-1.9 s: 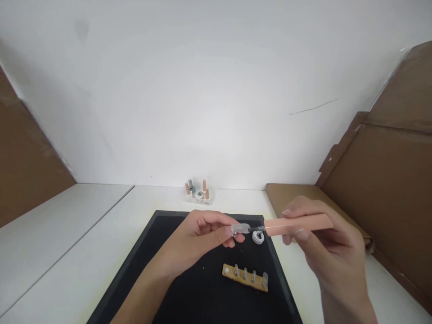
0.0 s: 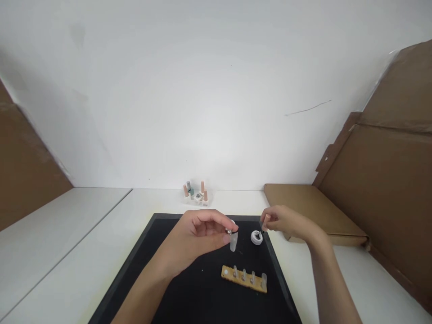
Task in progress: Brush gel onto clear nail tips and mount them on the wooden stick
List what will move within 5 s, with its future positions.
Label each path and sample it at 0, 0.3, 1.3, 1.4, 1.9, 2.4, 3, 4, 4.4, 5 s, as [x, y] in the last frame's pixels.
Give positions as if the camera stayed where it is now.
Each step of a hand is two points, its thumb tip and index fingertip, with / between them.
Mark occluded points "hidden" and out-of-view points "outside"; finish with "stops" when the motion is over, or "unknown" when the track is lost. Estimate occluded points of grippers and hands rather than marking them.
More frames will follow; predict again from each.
clear nail tip on metal holder: [234, 239] [236, 239] [231, 238] [232, 237] [234, 237] [224, 226] [219, 225] [212, 224] [214, 218] [212, 213]
peach-handled gel brush: [267, 222] [267, 226] [259, 226] [260, 226] [261, 226] [258, 207] [260, 219] [258, 221] [254, 218] [253, 220]
left hand: [234, 236]/[236, 231] [236, 238]/[237, 233] [231, 234]/[234, 230] [232, 234]/[234, 230] [235, 233]/[236, 229] [223, 226]/[226, 227] [216, 224]/[218, 225] [214, 225]/[216, 230] [215, 219]/[217, 224] [213, 215]/[215, 220]
right hand: [258, 224]/[260, 225] [259, 229]/[259, 228] [253, 232]/[254, 229] [254, 232]/[254, 229] [254, 229]/[254, 226] [255, 207]/[250, 209] [266, 214]/[254, 213] [263, 219]/[253, 211] [256, 224]/[249, 210] [255, 228]/[247, 216]

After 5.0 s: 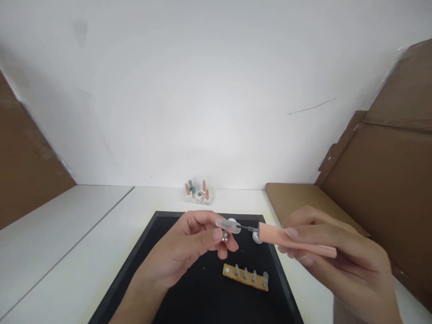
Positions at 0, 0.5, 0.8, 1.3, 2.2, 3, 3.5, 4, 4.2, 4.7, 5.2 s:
clear nail tip on metal holder: [228, 227] [227, 227] [223, 230] [232, 238] [243, 244] [252, 251] [251, 245] [254, 249] [258, 246] stops
peach-handled gel brush: [290, 239] [283, 236] [295, 234] [301, 239] [302, 246] [302, 244] [303, 250] [304, 242] [303, 248] stops
left hand: [232, 231]/[232, 236] [231, 230]/[234, 235] [229, 232]/[230, 236] [235, 236]/[238, 235] [245, 238]/[250, 239] [246, 245]/[250, 245] [244, 242]/[248, 242] [246, 248]/[250, 249] [251, 247]/[254, 248] [252, 248]/[257, 248] [250, 251]/[258, 249]
right hand: [292, 250]/[285, 235] [292, 242]/[281, 243] [296, 244]/[293, 241] [304, 249]/[295, 232] [304, 255]/[292, 250] [299, 251]/[290, 246] [299, 257]/[293, 253] [297, 247]/[295, 250] [291, 250]/[293, 251] [293, 250]/[293, 251] [299, 249]/[293, 250]

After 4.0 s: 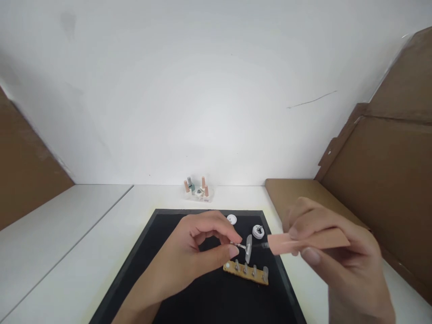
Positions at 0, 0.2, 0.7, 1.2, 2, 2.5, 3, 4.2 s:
clear nail tip on metal holder: [248, 248] [253, 245] [255, 246] [252, 247] [252, 260] [255, 246] [247, 248] [242, 215]
left hand: [240, 247]/[243, 249] [245, 247]/[248, 248] [246, 248]/[251, 248] [244, 250]/[252, 249] [242, 260]/[251, 258] [245, 248]/[253, 247] [238, 251]/[245, 249] [243, 235]/[240, 230]
right hand: [294, 247]/[292, 250] [287, 251]/[289, 252] [290, 250]/[290, 251] [296, 249]/[290, 250] [290, 233]/[288, 238] [288, 245]/[289, 249] [300, 236]/[297, 240] [285, 236]/[282, 245]

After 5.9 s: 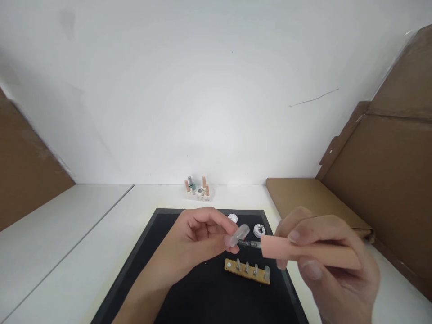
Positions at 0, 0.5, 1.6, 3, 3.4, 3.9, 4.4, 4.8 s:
clear nail tip on metal holder: [239, 235] [240, 243] [240, 237] [239, 227] [234, 225] [241, 225] stops
left hand: [239, 237]/[239, 240] [241, 243]/[239, 247] [242, 239]/[238, 243] [239, 229]/[236, 232] [233, 225]/[231, 230] [241, 227]/[239, 229] [241, 227]/[239, 228] [237, 229]/[236, 229]
right hand: [304, 257]/[292, 249] [300, 252]/[290, 246] [301, 254]/[289, 247] [286, 244]/[290, 246] [292, 244]/[292, 244] [294, 252]/[286, 247] stops

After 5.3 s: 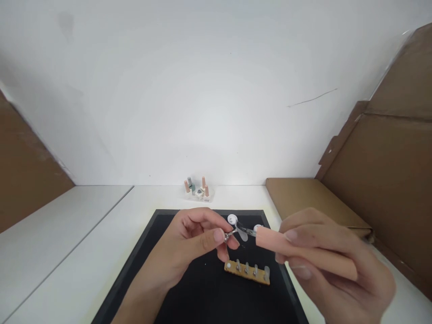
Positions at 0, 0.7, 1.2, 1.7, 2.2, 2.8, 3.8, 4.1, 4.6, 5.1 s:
clear nail tip on metal holder: [240, 232] [243, 242] [244, 241] [245, 241] [245, 243] [232, 227] [223, 234] [220, 240] [229, 234] [237, 235]
peach-handled gel brush: [298, 250] [294, 246] [293, 247] [289, 244] [284, 240] [290, 241] [289, 249] [292, 246] [294, 233] [252, 211]
left hand: [232, 231]/[232, 233] [233, 232]/[234, 238] [234, 233]/[234, 241] [233, 232]/[235, 240] [232, 231]/[234, 238] [227, 236]/[225, 235] [232, 241]/[226, 234] [228, 247]/[223, 243] [235, 238]/[229, 236] [235, 232]/[235, 235]
right hand: [292, 256]/[285, 245] [281, 250]/[278, 239] [286, 247]/[278, 252] [288, 243]/[280, 256] [287, 240]/[278, 259] [281, 245]/[276, 239] [290, 259]/[275, 244] [291, 255]/[278, 238] [285, 243]/[280, 227] [241, 248]/[238, 222]

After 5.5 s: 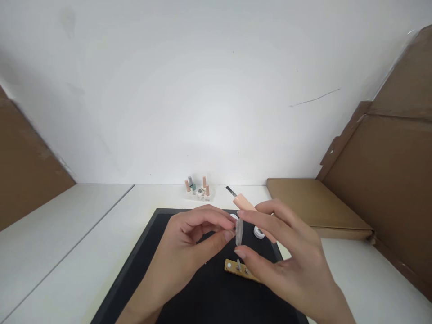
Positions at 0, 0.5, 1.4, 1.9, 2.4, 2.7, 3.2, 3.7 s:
clear nail tip on metal holder: [239, 232] [239, 228] [226, 224] [222, 215] [219, 214] [219, 215] [223, 216] [229, 219]
peach-handled gel brush: [250, 209] [249, 206] [262, 213] [278, 223] [266, 226] [266, 226] [286, 209] [295, 240]
left hand: [233, 229]/[238, 231] [222, 227]/[243, 228] [234, 226]/[228, 224] [229, 226]/[224, 216] [233, 225]/[224, 215] [231, 226]/[223, 216] [230, 223]/[229, 222] [236, 227]/[237, 227]
right hand: [243, 236]/[236, 220] [242, 230]/[236, 213] [248, 238]/[247, 210] [269, 224]/[272, 227] [259, 231]/[259, 227] [258, 228]/[258, 225] [282, 208]/[271, 207] [290, 251]/[284, 224]

